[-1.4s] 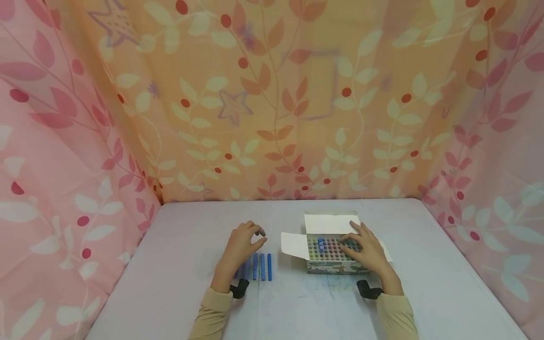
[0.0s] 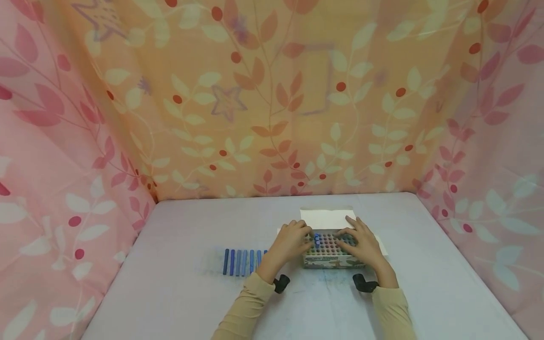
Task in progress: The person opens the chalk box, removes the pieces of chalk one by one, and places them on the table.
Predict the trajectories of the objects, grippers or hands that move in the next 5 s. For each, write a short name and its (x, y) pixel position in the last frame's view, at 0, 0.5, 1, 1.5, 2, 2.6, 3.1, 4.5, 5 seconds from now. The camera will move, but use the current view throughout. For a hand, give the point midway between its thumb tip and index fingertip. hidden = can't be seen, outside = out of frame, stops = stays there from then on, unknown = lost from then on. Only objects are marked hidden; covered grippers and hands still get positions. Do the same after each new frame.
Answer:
blue chalk stick: (318, 237) (317, 235) (317, 235) (316, 231) (301, 229) (263, 234) (238, 242) (219, 261) (219, 263)
left hand: (312, 242) (316, 236) (317, 235) (315, 226) (299, 227) (260, 229) (234, 237) (215, 250) (217, 252)

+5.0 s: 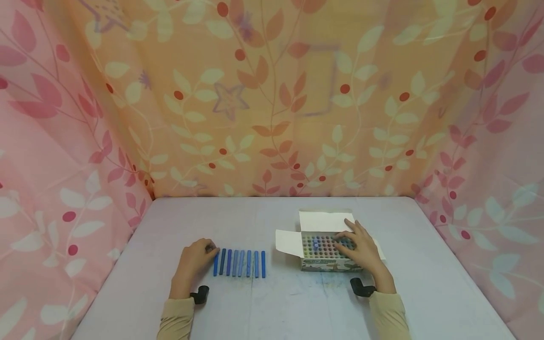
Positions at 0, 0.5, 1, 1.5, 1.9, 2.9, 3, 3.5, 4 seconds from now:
left hand: (215, 252) (217, 249) (246, 245) (286, 245) (305, 247) (316, 242) (316, 242) (317, 237) (315, 232)

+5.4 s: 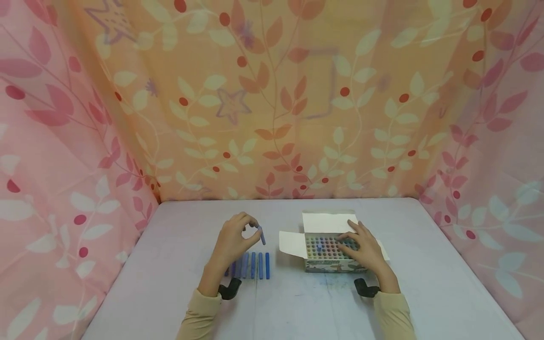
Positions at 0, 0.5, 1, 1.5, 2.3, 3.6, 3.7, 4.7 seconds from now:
light blue chalk stick: (262, 236) (234, 247) (215, 261) (212, 266) (215, 264) stops
left hand: (257, 231) (229, 242) (211, 252) (209, 256) (214, 255) (254, 233) (258, 233) (311, 244)

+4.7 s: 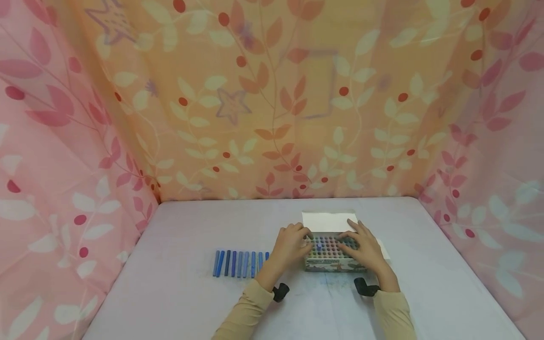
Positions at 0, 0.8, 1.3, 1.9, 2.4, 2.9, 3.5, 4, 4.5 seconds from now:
violet-blue chalk stick: (320, 245) (320, 245) (320, 243) (310, 237) (285, 237) (261, 244) (230, 249) (217, 256) hidden
left hand: (311, 243) (319, 246) (319, 241) (308, 234) (282, 231) (258, 236) (227, 241) (214, 246) unknown

